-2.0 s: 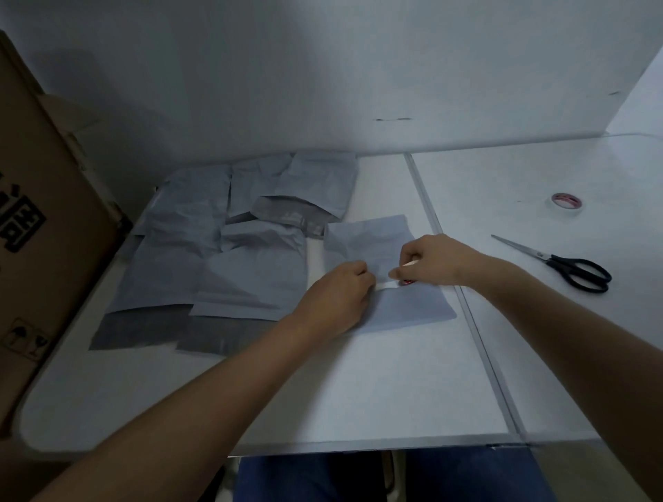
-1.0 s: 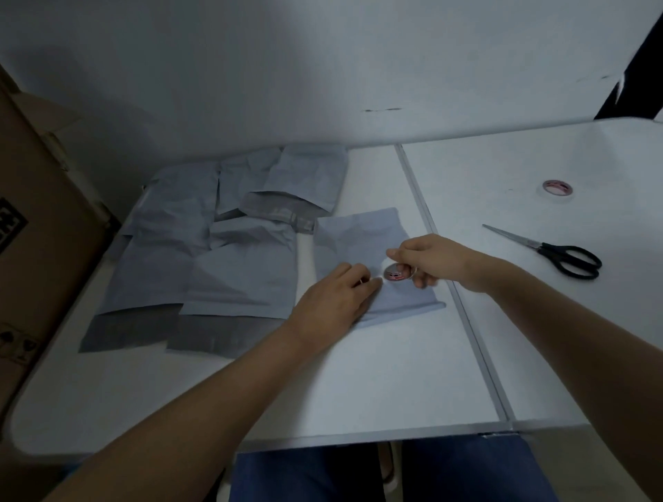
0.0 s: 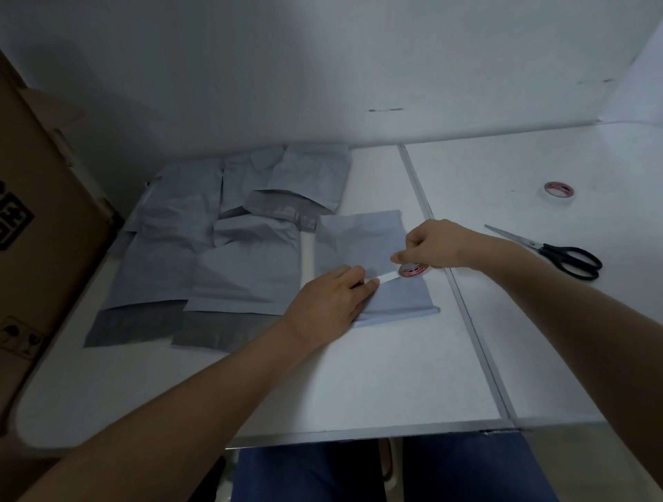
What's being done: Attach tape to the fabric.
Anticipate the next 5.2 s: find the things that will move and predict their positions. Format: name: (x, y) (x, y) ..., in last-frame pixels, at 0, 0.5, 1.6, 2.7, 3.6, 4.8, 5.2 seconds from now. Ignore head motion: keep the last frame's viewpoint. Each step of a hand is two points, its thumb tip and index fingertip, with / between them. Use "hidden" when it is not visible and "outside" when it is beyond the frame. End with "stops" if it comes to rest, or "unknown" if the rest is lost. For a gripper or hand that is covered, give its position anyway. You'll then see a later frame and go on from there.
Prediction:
white tape roll with red core: (412, 268) (421, 271) (431, 275) (433, 274) (437, 276) (442, 277) (444, 274)
left hand: (363, 292)/(372, 280) (363, 293)/(372, 281) (360, 298)/(373, 281) (394, 291)/(397, 280) (391, 299)/(408, 278) (390, 300)/(404, 283) (395, 302)/(411, 281)
right hand: (391, 255)/(422, 259) (398, 260)/(428, 261) (413, 260)/(437, 266) (412, 258)/(432, 267) (414, 260)/(439, 266) (426, 262)/(449, 257) (425, 250)/(443, 263)

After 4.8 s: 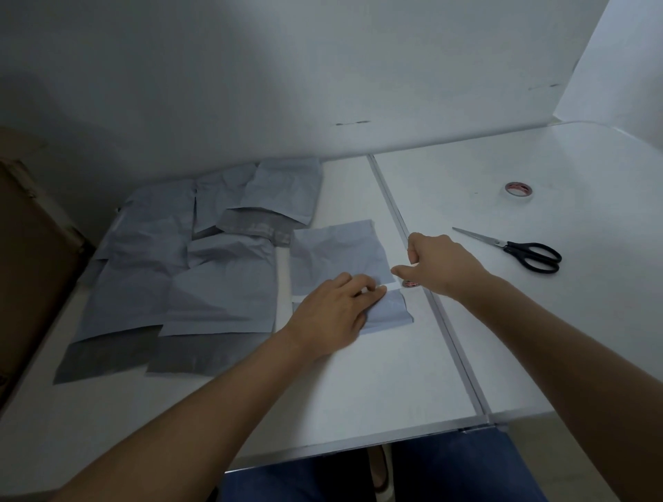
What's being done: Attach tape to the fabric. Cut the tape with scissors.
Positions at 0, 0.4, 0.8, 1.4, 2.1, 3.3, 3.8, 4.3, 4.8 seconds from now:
black-handled scissors: (511, 247) (511, 247) (511, 247) (502, 251) (461, 248) (471, 315) (504, 280) (424, 242) (431, 236)
left hand: (365, 308)/(378, 290) (370, 309)/(385, 288) (372, 311)/(385, 290) (373, 300)/(388, 283) (378, 306)/(386, 288) (376, 307)/(395, 276) (378, 303)/(394, 274) (382, 306)/(396, 274) (380, 308)/(395, 274)
right hand: (398, 268)/(418, 261) (395, 256)/(414, 268) (432, 240)/(430, 250) (515, 258)/(510, 251) (463, 264)/(463, 259) (450, 317)/(467, 335) (494, 293)/(498, 302) (422, 265)/(431, 253) (432, 258)/(439, 246)

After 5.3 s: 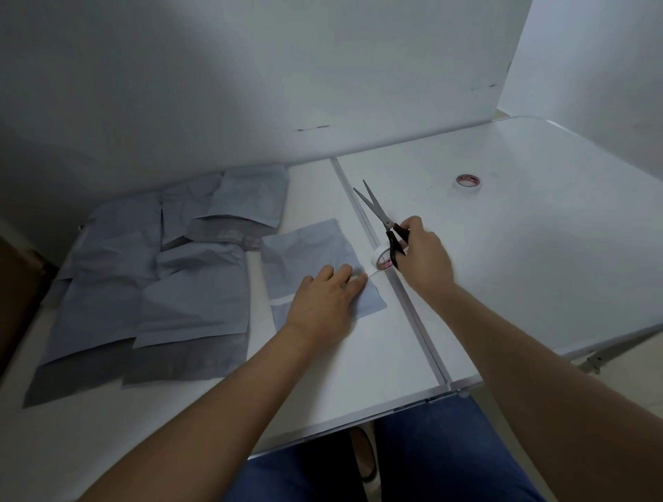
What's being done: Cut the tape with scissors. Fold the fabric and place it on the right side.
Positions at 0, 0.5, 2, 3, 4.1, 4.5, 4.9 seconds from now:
white tape roll with red core: (383, 258) (382, 236) stops
black-handled scissors: (390, 227) (425, 247) (400, 301) (423, 246) (411, 236) stops
left hand: (349, 302)/(363, 266) (349, 301)/(363, 270) (349, 301)/(363, 267) (343, 276)/(359, 272) (319, 305)/(324, 281) (318, 309)/(322, 283) (308, 317)/(306, 288)
right hand: (399, 246)/(404, 234) (413, 254)/(419, 269) (388, 314)/(399, 321) (423, 257)/(438, 254) (367, 277)/(351, 270) (338, 306)/(336, 285) (357, 301)/(359, 276)

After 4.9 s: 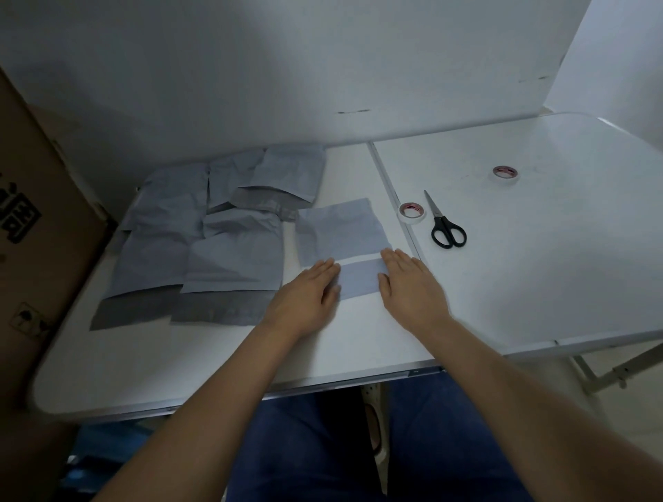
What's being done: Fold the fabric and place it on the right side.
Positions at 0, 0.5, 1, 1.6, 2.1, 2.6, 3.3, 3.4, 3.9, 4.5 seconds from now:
gray mailer bag: (344, 249) (344, 252) (345, 249) (347, 237) (345, 236) (348, 205) (422, 91) (429, 82) (443, 151) (446, 158)
left hand: (336, 282)/(336, 257) (309, 286)/(304, 267) (347, 284)/(334, 257) (337, 248)/(326, 266) (321, 283)/(317, 239) (304, 211)/(303, 216) (391, 80)/(387, 86) (399, 74)/(393, 82) (414, 177)/(419, 171) (381, 169)/(399, 164)
right hand: (383, 273)/(387, 252) (385, 274)/(391, 253) (370, 272)/(371, 261) (391, 270)/(391, 238) (397, 252)/(394, 250) (399, 198)/(394, 196) (467, 93)/(461, 95) (470, 87)/(464, 88) (504, 167)/(485, 164) (412, 168)/(415, 150)

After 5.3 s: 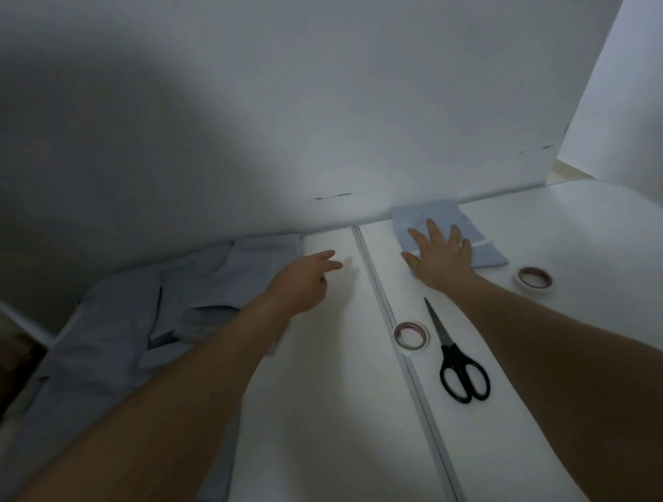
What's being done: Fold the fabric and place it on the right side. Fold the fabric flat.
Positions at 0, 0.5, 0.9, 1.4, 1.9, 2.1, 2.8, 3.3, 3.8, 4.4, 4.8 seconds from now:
gray mailer bag: (195, 399) (195, 399) (209, 422) (303, 466) (335, 412) (336, 409) (326, 395) (318, 376) (321, 367) (320, 372) (320, 373)
left hand: (317, 276)/(338, 262) (222, 356)/(211, 308) (231, 446)/(230, 390) (272, 471)/(290, 438) (307, 410)/(317, 375) (307, 408)/(314, 376) outside (225, 449)/(265, 456) (259, 451)/(245, 415) (249, 466)/(260, 457) (250, 468)/(259, 455)
right hand: (405, 252)/(415, 227) (300, 314)/(303, 282) (272, 383)/(274, 344) (304, 468)/(291, 444) (326, 417)/(327, 381) (320, 432)/(322, 384) (367, 463)/(358, 475) (388, 440)/(380, 450) (372, 410)/(376, 395) (373, 428)/(364, 423) (380, 433)/(370, 423)

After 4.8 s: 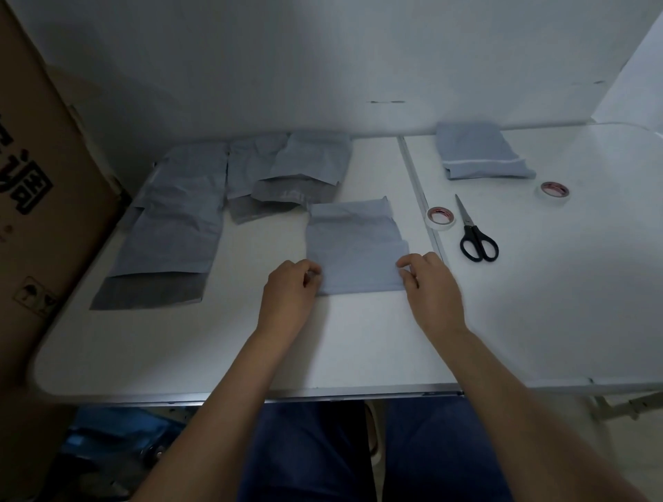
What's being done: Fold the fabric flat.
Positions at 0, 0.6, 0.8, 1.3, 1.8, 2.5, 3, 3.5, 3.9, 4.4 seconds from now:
left hand: (313, 273)/(318, 270) (310, 286)/(332, 261) (309, 286)/(332, 257) (320, 284)/(333, 259) (316, 283)/(333, 260) (313, 284)/(334, 260) (315, 281)/(333, 247) (336, 308)/(346, 277) (304, 309)/(315, 281) (337, 274)/(342, 252)
right hand: (409, 270)/(402, 265) (417, 283)/(403, 263) (419, 285)/(402, 262) (335, 308)/(338, 291) (373, 307)/(363, 288) (412, 299)/(417, 278) (340, 321)/(353, 276) stops

